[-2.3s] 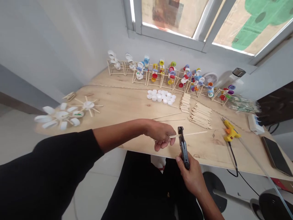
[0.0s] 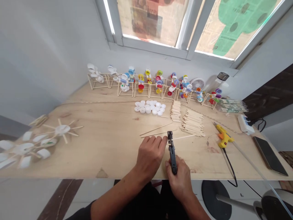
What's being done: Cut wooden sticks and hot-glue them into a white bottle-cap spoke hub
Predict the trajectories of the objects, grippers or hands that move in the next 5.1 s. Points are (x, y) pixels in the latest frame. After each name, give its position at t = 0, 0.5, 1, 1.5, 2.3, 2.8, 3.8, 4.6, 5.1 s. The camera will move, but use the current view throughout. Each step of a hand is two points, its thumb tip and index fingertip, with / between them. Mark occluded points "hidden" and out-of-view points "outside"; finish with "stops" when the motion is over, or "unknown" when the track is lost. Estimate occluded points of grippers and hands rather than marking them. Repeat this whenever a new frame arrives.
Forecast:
black cutting pliers: (172, 152) (173, 156) (175, 157) (172, 156) (172, 142) (191, 153) (203, 155) stops
left hand: (163, 143)/(166, 138) (164, 146)/(167, 144) (164, 146)/(165, 148) (164, 147)/(166, 148) (158, 137)/(161, 136) (173, 121)/(171, 126) (186, 115)/(184, 111) (184, 118)/(182, 120) (172, 124)/(170, 126)
right hand: (167, 162)/(168, 166) (165, 171)/(165, 173) (167, 170)/(168, 173) (167, 167)/(168, 171) (168, 151)/(171, 156) (182, 161)/(180, 163) (197, 161)/(190, 161) (196, 163)/(190, 163) (193, 164)/(189, 166)

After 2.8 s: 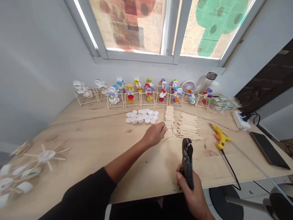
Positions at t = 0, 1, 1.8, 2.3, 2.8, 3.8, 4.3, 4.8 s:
black cutting pliers: (187, 163) (200, 163) (201, 165) (200, 165) (199, 166) stops
left hand: (165, 130)/(164, 134) (181, 119)/(178, 115) (177, 124)/(176, 126) (166, 132)/(165, 133) (170, 125)/(168, 121) (164, 129)/(162, 125) (158, 131)/(157, 133) (155, 134)/(154, 136)
right hand: (178, 173)/(176, 175) (194, 171)/(187, 170) (193, 173)/(188, 174) (190, 175)/(187, 177) (191, 175)/(185, 175) stops

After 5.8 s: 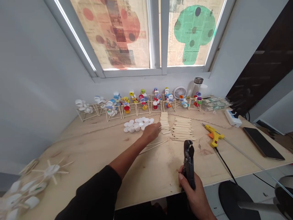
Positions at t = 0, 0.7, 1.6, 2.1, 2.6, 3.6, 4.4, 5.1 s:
black cutting pliers: (189, 164) (188, 163) (183, 167) (169, 177) (179, 178) (183, 178) (182, 178) (177, 179)
long wooden stick: (153, 144) (140, 132) (124, 156) (135, 168) (147, 164) (137, 157) (140, 158) (143, 163)
short wooden stick: hidden hidden hidden (150, 190) (154, 178) (139, 164) (142, 165) (142, 185)
left hand: (160, 130)/(159, 130) (142, 134)/(145, 133) (130, 152)/(135, 163) (135, 159)/(147, 172) (153, 168)/(158, 164) (142, 169)/(143, 168) (143, 170)/(143, 172) (144, 184)/(142, 192)
right hand: (181, 174)/(177, 173) (179, 174)/(178, 174) (174, 181)/(174, 180) (156, 193)/(157, 192) (163, 187)/(166, 186) (170, 192)/(169, 185) (169, 192)/(168, 186) (170, 200)/(169, 189)

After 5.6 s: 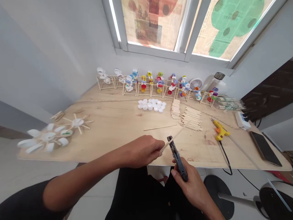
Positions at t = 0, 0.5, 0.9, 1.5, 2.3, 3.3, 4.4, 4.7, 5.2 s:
black cutting pliers: (177, 158) (177, 156) (176, 156) (178, 154) (170, 146) (166, 142) (166, 148) (166, 147) (164, 143)
long wooden stick: (171, 141) (178, 139) (179, 140) (182, 139) (177, 131) (175, 128) (177, 133) (176, 132) (172, 129)
short wooden stick: (165, 147) (167, 147) (165, 147) (169, 144) hidden (163, 133) (161, 139) (161, 137) (160, 134)
left hand: (160, 153)/(155, 159) (162, 150)/(158, 154) (159, 149)/(157, 152) (155, 147)/(160, 150) (160, 136)/(163, 135) (161, 130)/(163, 128) (160, 137)/(164, 136) (160, 137)/(163, 135) (158, 132)/(161, 130)
right hand: (173, 170)/(171, 165) (173, 168)/(172, 166) (173, 168)/(172, 169) (173, 163)/(176, 169) (166, 153)/(167, 159) (165, 150)/(166, 154) (166, 156)/(166, 157) (165, 154)/(166, 157) (164, 151)/(165, 154)

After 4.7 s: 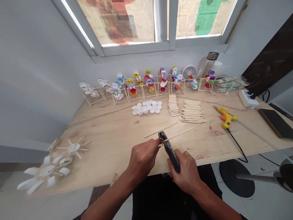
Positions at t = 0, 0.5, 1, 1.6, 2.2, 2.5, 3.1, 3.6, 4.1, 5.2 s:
black cutting pliers: (170, 152) (168, 146) (170, 153) (170, 156) (167, 149) (167, 147) (168, 150) (166, 148) (167, 147) (162, 145)
long wooden stick: (176, 136) (171, 131) (176, 137) (176, 142) (171, 135) (172, 133) (173, 136) (170, 134) (171, 134) hidden
short wooden stick: (160, 146) (159, 140) (161, 148) (157, 149) (157, 142) (158, 140) (157, 142) (155, 140) (156, 139) (144, 146)
left hand: (159, 146)/(162, 143) (158, 138)/(161, 136) (158, 146)/(163, 143) (158, 150)/(159, 156) (157, 142)/(160, 141) (157, 140)/(158, 139) (158, 144)/(159, 148) (158, 142)/(155, 149) (159, 140)/(158, 147) (148, 147)/(150, 149)

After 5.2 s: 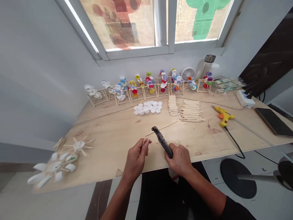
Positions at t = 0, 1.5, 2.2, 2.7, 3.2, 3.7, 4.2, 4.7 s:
black cutting pliers: (163, 142) (188, 143) (187, 143) (186, 143) (185, 144) (180, 146) (175, 152) (174, 153)
long wooden stick: (162, 129) hidden (130, 127) (133, 131) (136, 125) (147, 131) (156, 135) (166, 138)
short wooden stick: (146, 142) hidden (136, 133) (138, 135) (140, 133) (148, 145) (151, 147) (158, 148)
right hand: (167, 152)/(169, 154) (180, 153)/(181, 158) (180, 154)/(181, 158) (179, 154)/(180, 159) (178, 155)/(179, 160) (176, 158)/(177, 161) (175, 165)/(174, 162) (174, 166)/(173, 162)

